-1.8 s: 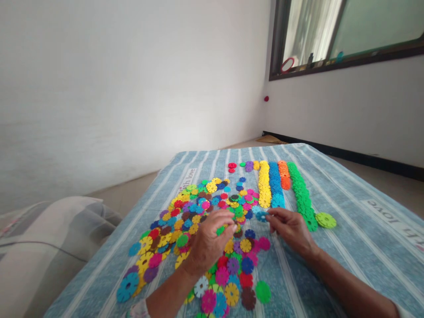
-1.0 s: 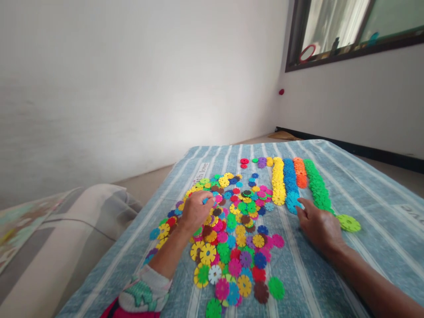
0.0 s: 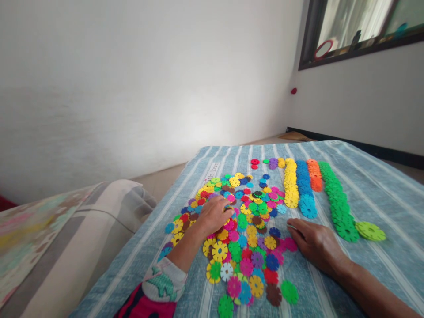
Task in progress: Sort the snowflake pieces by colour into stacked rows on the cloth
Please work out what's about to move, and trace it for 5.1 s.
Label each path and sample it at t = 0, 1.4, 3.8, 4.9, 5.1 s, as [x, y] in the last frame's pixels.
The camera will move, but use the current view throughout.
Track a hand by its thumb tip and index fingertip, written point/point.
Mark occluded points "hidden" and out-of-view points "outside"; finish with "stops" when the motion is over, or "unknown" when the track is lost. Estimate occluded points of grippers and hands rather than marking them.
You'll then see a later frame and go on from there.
left hand: [231, 210]/[234, 205] [224, 205]/[227, 202] [224, 202]/[228, 202] [221, 199]/[227, 197] [221, 200]/[227, 196]
right hand: [291, 228]/[286, 229] [290, 225]/[288, 229] [253, 282]/[260, 304] [285, 215]/[279, 218] [284, 216]/[278, 219]

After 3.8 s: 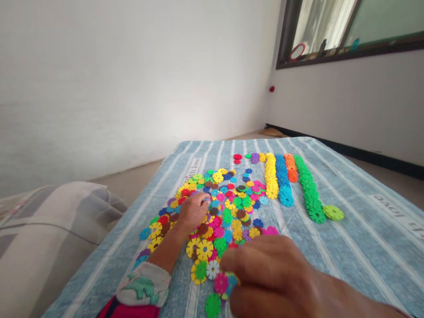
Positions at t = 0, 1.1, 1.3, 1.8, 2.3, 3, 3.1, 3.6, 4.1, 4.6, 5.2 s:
left hand: [207, 200]/[212, 199] [204, 197]/[211, 194] [205, 198]/[211, 194] [207, 200]/[211, 195] [208, 203]/[212, 197] [207, 201]/[210, 198] [206, 201]/[209, 198] [204, 200]/[208, 200] [209, 197]/[216, 192] [217, 180]/[218, 174] [213, 178]/[217, 174]
right hand: [243, 281]/[250, 301] [267, 208]/[262, 212] [267, 209]/[261, 212] [267, 208]/[261, 213] [266, 208]/[261, 213] [266, 209]/[261, 213] [266, 209]/[261, 213] [266, 210]/[261, 214] [265, 209]/[260, 214] [265, 210]/[260, 215] [253, 211]/[249, 208]

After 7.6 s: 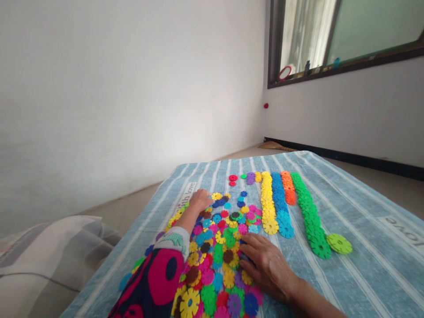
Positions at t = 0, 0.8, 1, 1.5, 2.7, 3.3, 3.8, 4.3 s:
left hand: [212, 202]/[210, 200] [269, 219]/[272, 222] [280, 222]/[284, 227] [274, 228]/[273, 218] [259, 221]/[256, 219] [206, 233]/[208, 232] [197, 212]/[196, 216] [202, 217]/[200, 210]

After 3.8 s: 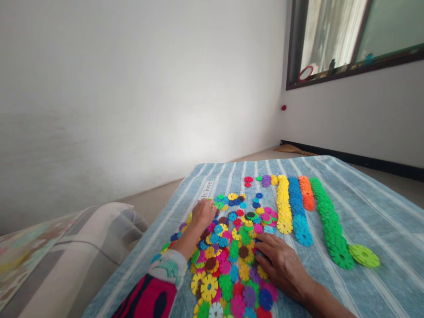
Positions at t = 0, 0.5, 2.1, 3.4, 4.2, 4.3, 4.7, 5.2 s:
green snowflake piece: hidden hidden [210, 207] [215, 206] [261, 249] [265, 249] [345, 257] [347, 259]
right hand: [259, 255]/[252, 252] [259, 255]/[252, 251] [259, 255]/[252, 251] [259, 253]/[253, 252] [260, 249]/[257, 248] [268, 249]/[267, 252] [347, 253]/[344, 259] [345, 252]/[334, 246]

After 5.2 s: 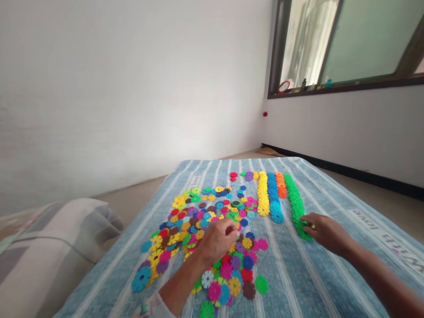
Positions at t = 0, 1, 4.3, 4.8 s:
lime green snowflake piece: [195, 192] [195, 192] [195, 192] [186, 197]
left hand: [236, 233]/[233, 238] [231, 231]/[227, 236] [183, 190]/[183, 188] [187, 198]/[185, 197]
right hand: [305, 226]/[298, 223] [276, 243]/[278, 253] unknown

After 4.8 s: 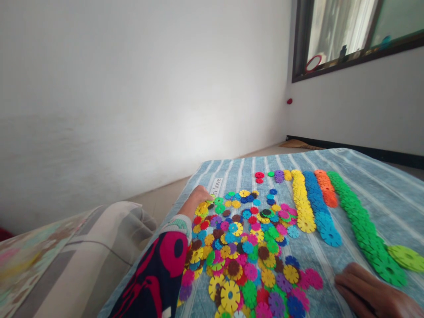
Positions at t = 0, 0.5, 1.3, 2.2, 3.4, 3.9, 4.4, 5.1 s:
lime green snowflake piece: [209, 201] [207, 201] [332, 271] [366, 272] outside [404, 248] [406, 248] [402, 253]
left hand: [211, 201]/[208, 199] [209, 198]/[207, 198] [312, 254]/[296, 242] [339, 263]/[332, 251] [217, 217]/[215, 215] unknown

